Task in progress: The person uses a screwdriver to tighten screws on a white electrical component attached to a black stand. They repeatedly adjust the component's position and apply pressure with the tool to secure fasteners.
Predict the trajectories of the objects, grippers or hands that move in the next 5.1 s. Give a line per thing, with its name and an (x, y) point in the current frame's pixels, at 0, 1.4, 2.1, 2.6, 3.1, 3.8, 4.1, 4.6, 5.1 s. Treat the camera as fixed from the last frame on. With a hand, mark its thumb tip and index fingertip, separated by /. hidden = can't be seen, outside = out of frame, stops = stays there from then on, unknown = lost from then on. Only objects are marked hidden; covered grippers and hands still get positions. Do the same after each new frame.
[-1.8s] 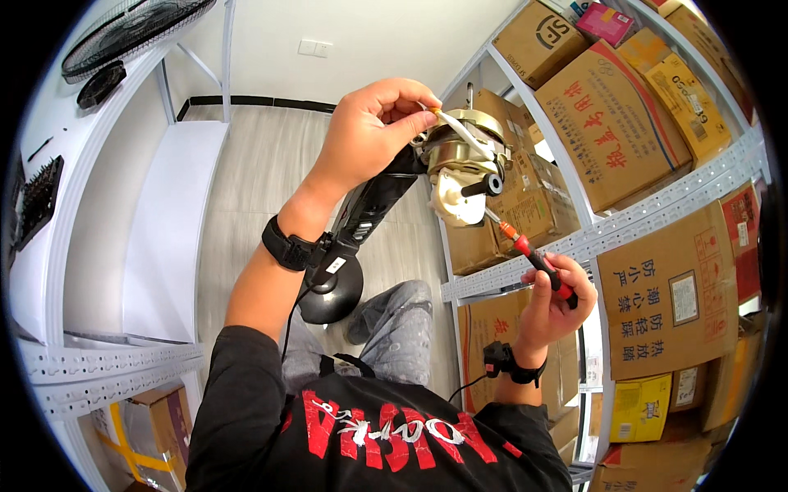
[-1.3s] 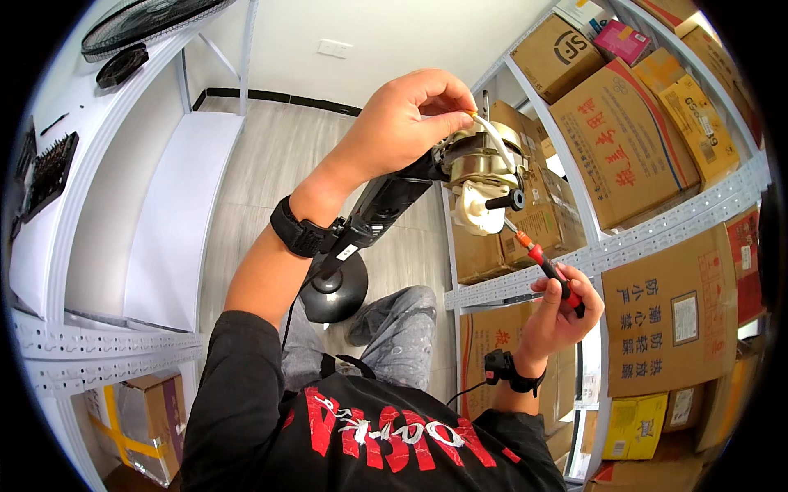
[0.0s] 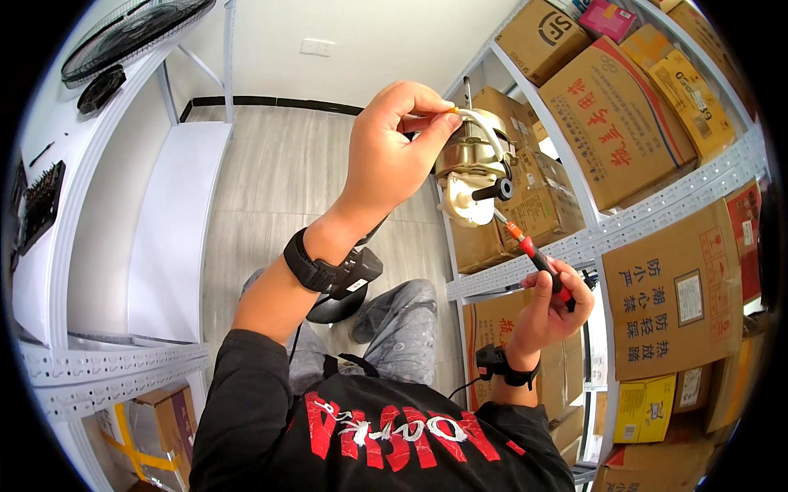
red and black screwdriver: (533, 253) (539, 250) (538, 251) (537, 250) (536, 250) (570, 257) (545, 260) (451, 221) (464, 201)
fan motor with white gearbox on black stand: (473, 166) (467, 165) (470, 163) (470, 161) (469, 159) (479, 167) (469, 163) (452, 158) (459, 133)
left hand: (448, 119)/(446, 111) (423, 177)/(425, 168) (423, 182)/(426, 175) (428, 178)/(426, 171) (428, 175)/(423, 171) (435, 180)/(431, 177) (426, 176)/(424, 170) (411, 173)/(411, 166) (414, 145)/(413, 136)
right hand: (541, 274)/(566, 276) (548, 267)/(571, 269) (551, 269)/(571, 269) (549, 268)/(569, 267) (544, 266)/(564, 266) (591, 273)/(619, 270) (568, 252)/(592, 233) (426, 214)/(431, 197) (438, 182)/(445, 178)

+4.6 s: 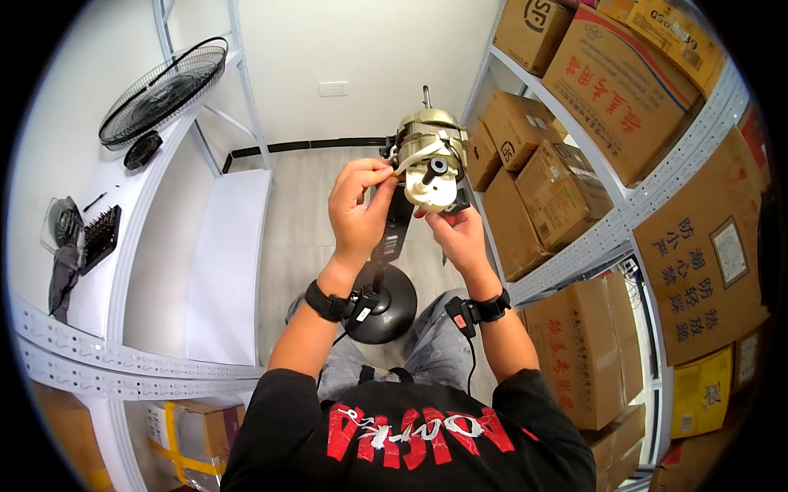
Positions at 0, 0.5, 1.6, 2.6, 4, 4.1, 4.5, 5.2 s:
red and black screwdriver: (448, 218) (453, 196) (443, 209) (439, 217) (441, 221) stops
fan motor with white gearbox on black stand: (431, 160) (430, 134) (419, 125) (413, 134) stops
left hand: (393, 179)/(389, 173) (386, 155)/(383, 148) (400, 141)/(394, 139) (395, 144)/(388, 143) (411, 143)/(394, 135) (407, 141)/(392, 133) (406, 154)/(395, 141) (398, 153)/(392, 147)
right hand: (423, 215)/(426, 200) (424, 184)/(430, 179) (443, 168)/(446, 163) (447, 177)/(448, 164) (444, 175)/(445, 169) (444, 176)/(444, 168) (444, 175)/(445, 174) (439, 178)/(440, 176)

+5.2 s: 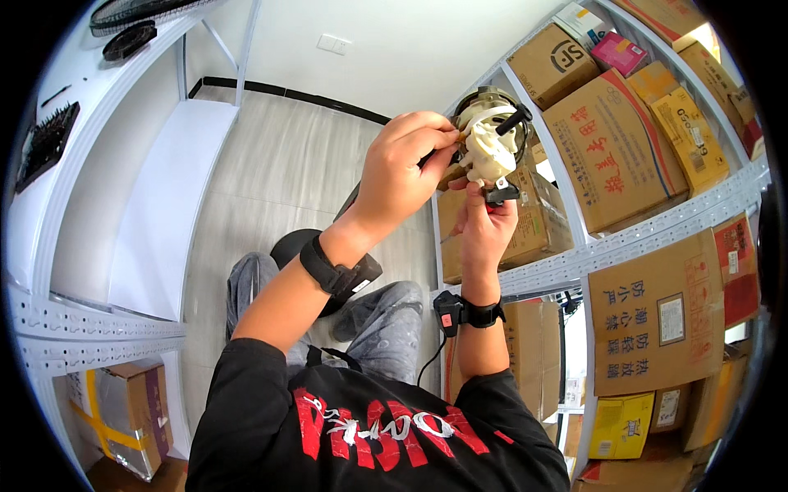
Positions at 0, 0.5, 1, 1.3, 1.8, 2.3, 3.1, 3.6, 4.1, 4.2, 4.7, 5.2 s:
red and black screwdriver: (461, 226) (457, 224) (449, 213) (461, 210) (455, 210) (457, 211) (464, 239) (503, 309) (456, 282) (460, 280) (461, 277) (434, 286)
fan motor with white gearbox on black stand: (490, 139) (485, 136) (474, 128) (479, 131) (479, 136) (478, 134) (467, 164) (476, 168) stops
small screw: hidden hidden hidden hidden hidden hidden hidden hidden (390, 230) (394, 229) (401, 226) (412, 244)
left hand: (448, 145)/(449, 137) (419, 147)/(439, 124) (151, 48)/(153, 25) unknown
right hand: (471, 182)/(471, 180) (459, 182)/(464, 177) (456, 178)/(462, 163) (462, 180)/(467, 166) (462, 183)/(464, 168) (460, 183)/(467, 167) (450, 216)/(462, 208) (537, 327)/(520, 280) (486, 315)/(497, 301) (487, 314)/(498, 300) (480, 305)/(496, 293) (435, 309)/(444, 288)

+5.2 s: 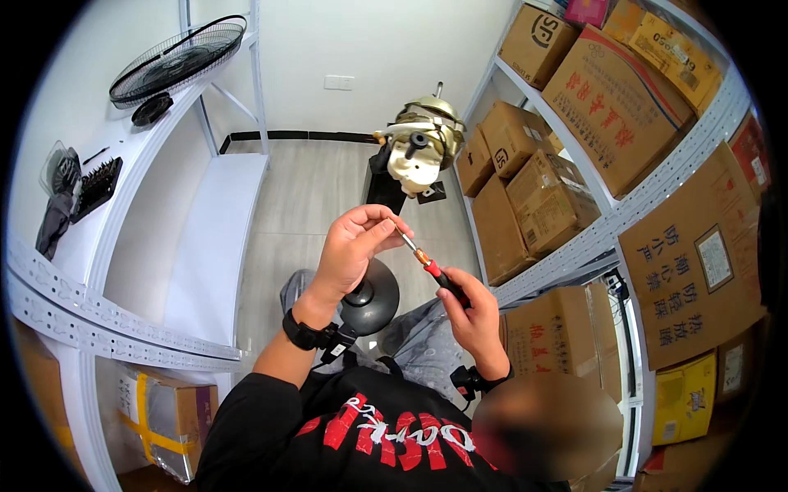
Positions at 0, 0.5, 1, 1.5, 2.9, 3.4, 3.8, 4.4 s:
red and black screwdriver: (435, 271) (406, 270) (412, 264) (447, 270) (495, 149) (491, 140) (498, 131) (497, 138)
fan motor with white gearbox on black stand: (421, 145) (421, 145) (421, 145) (427, 145) (433, 99) (428, 95) (430, 95) (434, 101)
small screw: (398, 229) (375, 230) (399, 215) (460, 225) (523, 98) (515, 86) (527, 85) (523, 79)
left hand: (387, 220)/(397, 218) (367, 218)/(377, 219) (366, 213)/(382, 209) (423, 204)/(407, 103) (437, 148)/(396, 91) (398, 120)/(403, 113) (414, 123)/(410, 123) (422, 120)/(421, 94)
right hand: (440, 292)/(444, 271) (406, 290)/(404, 271) (411, 283)/(410, 265) (435, 287)/(441, 267) (444, 144)/(476, 147) (441, 136)/(470, 142) (444, 132)/(472, 140) (448, 132)/(476, 147)

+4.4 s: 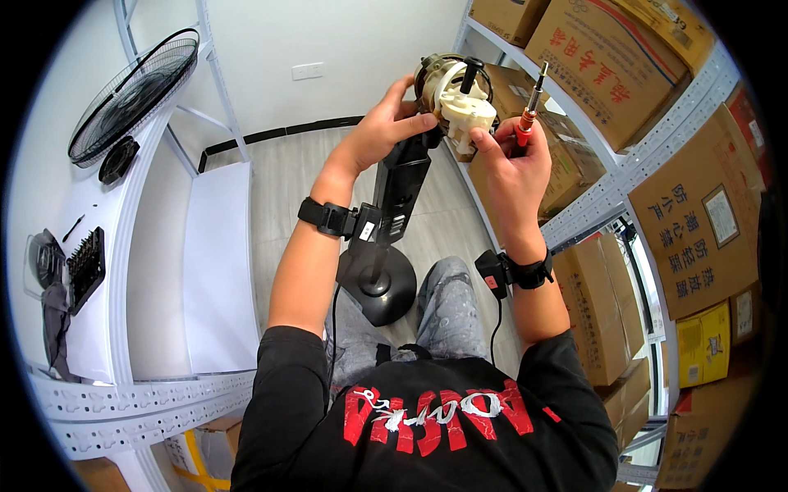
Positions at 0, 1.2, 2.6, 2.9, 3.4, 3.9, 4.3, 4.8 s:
red and black screwdriver: (524, 130) (514, 155) (478, 223) (496, 222) (490, 197) (484, 197) (477, 185) (476, 191)
small screw: (547, 64) (511, 82) (423, 127) (448, 122) hidden hidden hidden hidden
left hand: (437, 116)/(422, 81) (429, 99)/(433, 86) (427, 108)/(433, 86) (426, 109)/(431, 86) (432, 113)/(435, 86) stops
right hand: (471, 129)/(501, 140) (490, 166)/(499, 159) (455, 318)/(457, 225) (464, 248)/(479, 207) (460, 208)/(481, 178) (452, 206)/(472, 177) (441, 196)/(460, 164) (440, 193)/(457, 163)

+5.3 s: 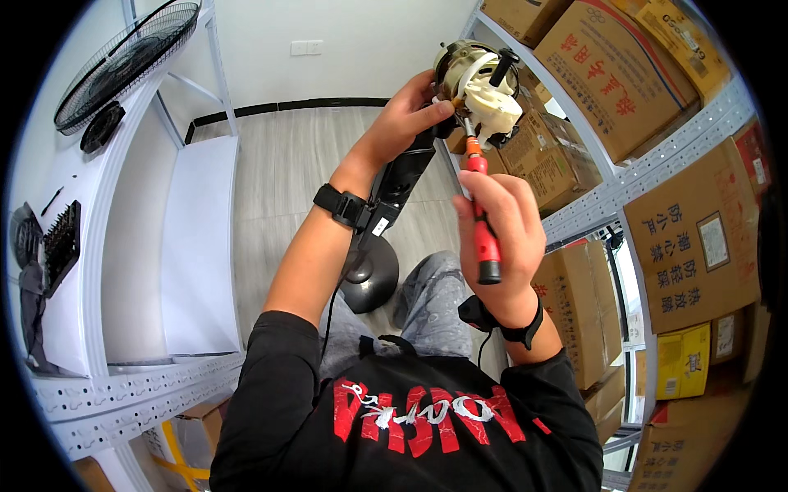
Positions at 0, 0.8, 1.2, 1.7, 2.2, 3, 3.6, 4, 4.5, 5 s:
red and black screwdriver: (480, 199) (518, 170) (525, 186) (524, 183) (530, 181) (518, 192) (523, 187) (517, 184) (527, 191) (581, 223)
fan motor with white gearbox on black stand: (479, 90) (484, 84) (485, 89) (485, 85) (485, 87) (485, 85) (485, 84) (483, 84) (488, 87) (522, 121)
left hand: (452, 102)/(455, 74) (470, 96)/(465, 70) (467, 103)/(464, 70) (468, 102)/(463, 72) (468, 104)/(461, 71) (469, 107)/(461, 70) (470, 103)/(463, 72) (468, 102)/(460, 69) (477, 110)/(462, 76) (522, 165)/(480, 108)
right hand: (451, 202)/(466, 173) (490, 165)/(508, 144) (491, 172)/(523, 149) (491, 181)/(524, 165) (512, 201)/(543, 175) (510, 222)/(531, 197) (524, 212)/(528, 192) (520, 209)/(525, 186) (525, 216)/(539, 193) (587, 241)/(591, 232)

